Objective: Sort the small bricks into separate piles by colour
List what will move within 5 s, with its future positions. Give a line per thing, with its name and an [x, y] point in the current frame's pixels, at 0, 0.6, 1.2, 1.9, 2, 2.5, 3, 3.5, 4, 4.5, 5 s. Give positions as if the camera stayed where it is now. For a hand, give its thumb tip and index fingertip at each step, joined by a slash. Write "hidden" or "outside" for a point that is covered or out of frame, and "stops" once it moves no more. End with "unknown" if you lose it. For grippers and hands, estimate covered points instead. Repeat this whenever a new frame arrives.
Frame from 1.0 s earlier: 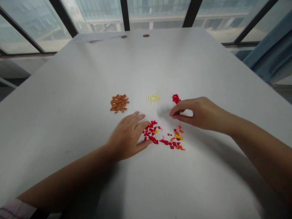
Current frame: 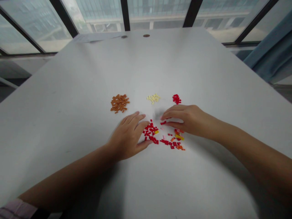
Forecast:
small red brick: [163, 123] [164, 123] [168, 115] [178, 101] [179, 100] hidden hidden hidden hidden hidden hidden
tiny red brick: hidden hidden hidden [167, 119] [167, 119] [167, 119] [167, 115] [179, 99] hidden hidden hidden
right hand: [167, 122]/[162, 123] [165, 122]/[162, 125] [169, 116]/[167, 117] [181, 100]/[177, 102] [182, 99]/[178, 101] [169, 119]/[166, 121] [168, 115]/[168, 117] [182, 100]/[177, 101] [155, 134]/[147, 134] [179, 141]/[170, 143] [187, 149]/[180, 151]

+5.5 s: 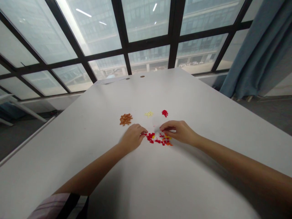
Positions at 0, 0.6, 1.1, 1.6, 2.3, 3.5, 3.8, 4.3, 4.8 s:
small red brick: [161, 130] [164, 111] hidden hidden hidden hidden hidden hidden hidden
small red brick: [146, 134] [145, 129] [145, 126] [160, 113] hidden hidden hidden hidden hidden
small red brick: hidden hidden hidden hidden hidden [155, 130] [154, 130] [161, 115] hidden
left hand: [144, 134]/[147, 134] [143, 129]/[146, 130] [142, 126]/[142, 124] [144, 129]/[143, 128] [137, 135]/[141, 130] [143, 132]/[144, 132] stops
right hand: [164, 131]/[161, 132] [166, 111]/[163, 112] [150, 123]/[149, 124] [161, 113]/[161, 114] [153, 124]/[150, 126] [158, 130]/[155, 132] [157, 129]/[154, 132] [164, 116]/[159, 112] [156, 127]/[153, 128]

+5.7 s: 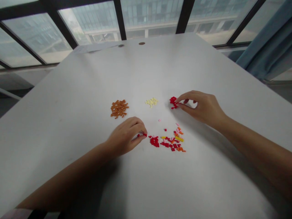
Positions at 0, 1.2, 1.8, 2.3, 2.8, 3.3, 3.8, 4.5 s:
small red brick: [165, 130] [165, 130] [172, 104] hidden hidden hidden hidden hidden
small red brick: hidden hidden hidden hidden hidden [157, 138] [163, 124] [176, 107]
right hand: [180, 104]/[176, 104] [176, 105]/[171, 105] [173, 106]/[170, 107] [186, 100]/[181, 103] [174, 108]/[167, 108] [158, 138]/[157, 136] [165, 123]/[164, 123] [178, 108]/[176, 110]

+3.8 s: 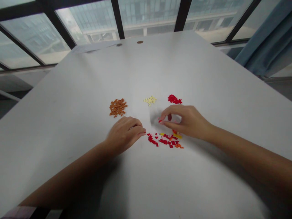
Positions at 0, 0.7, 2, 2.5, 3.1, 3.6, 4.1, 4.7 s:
small red brick: [160, 121] [174, 104] hidden hidden hidden hidden hidden hidden
small red brick: hidden hidden [150, 134] [176, 101] hidden hidden hidden hidden
small red brick: hidden hidden hidden hidden [144, 130] [156, 135] [162, 138] [183, 101]
left hand: [145, 132]/[143, 132] [144, 133]/[142, 134] [149, 135]/[146, 136] [142, 132]/[143, 127] [143, 127]/[142, 129] [151, 133]/[152, 134] [154, 137]/[156, 138] [147, 140]/[148, 135]
right hand: [163, 120]/[161, 120] [175, 105]/[174, 107] [154, 132]/[152, 134] [177, 102]/[177, 104] [176, 104]/[174, 107] [174, 135]/[173, 135] [169, 134]/[166, 136] [185, 103]/[182, 103]

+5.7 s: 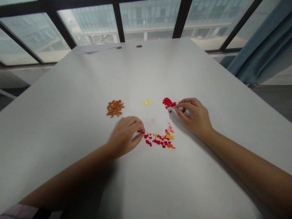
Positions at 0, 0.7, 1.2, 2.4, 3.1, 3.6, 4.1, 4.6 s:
small red brick: [144, 134] [142, 130] [143, 129] [166, 108] hidden hidden hidden hidden
small red brick: hidden hidden hidden [141, 130] [143, 129] [169, 106] [169, 106] hidden
small red brick: hidden hidden hidden hidden hidden [138, 130] [138, 131] [144, 132]
left hand: [142, 131]/[143, 132] [140, 129]/[141, 128] [141, 131]/[140, 126] [138, 129]/[139, 127] [139, 127]/[140, 127] [142, 133]/[142, 126] [134, 131]/[137, 130] [140, 130]/[142, 131]
right hand: [176, 108]/[174, 108] [154, 128]/[152, 128] [148, 128]/[146, 130] [167, 108]/[172, 106] [148, 131]/[145, 130] [169, 106]/[168, 107] [171, 107]/[170, 107] [151, 129]/[150, 130]

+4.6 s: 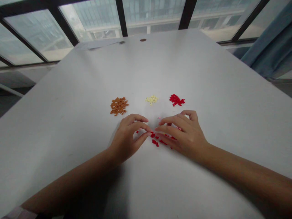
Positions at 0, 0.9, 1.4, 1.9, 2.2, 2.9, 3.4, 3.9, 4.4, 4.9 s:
small red brick: [152, 133] [179, 102] hidden hidden hidden hidden hidden hidden hidden hidden
small red brick: hidden [151, 136] [152, 134] [155, 131] [162, 118] [175, 106] hidden hidden hidden hidden
small red brick: hidden hidden hidden hidden hidden hidden [154, 142] [151, 133] [154, 135] [179, 104]
left hand: [147, 130]/[149, 131] [146, 135]/[147, 130] [149, 133]/[151, 132] [152, 131]/[153, 130] [151, 133]/[150, 130] [152, 140]/[153, 139] [152, 139]/[151, 141] [147, 131]/[148, 132] [149, 133]/[151, 134] [150, 137]/[152, 137]
right hand: [159, 130]/[159, 130] [181, 102]/[180, 103] [170, 115]/[169, 116] [158, 130]/[155, 133] [165, 118]/[165, 119] [176, 106]/[179, 107] [172, 113]/[172, 114] [163, 127]/[165, 127] [159, 132]/[159, 135] [180, 105]/[181, 103]

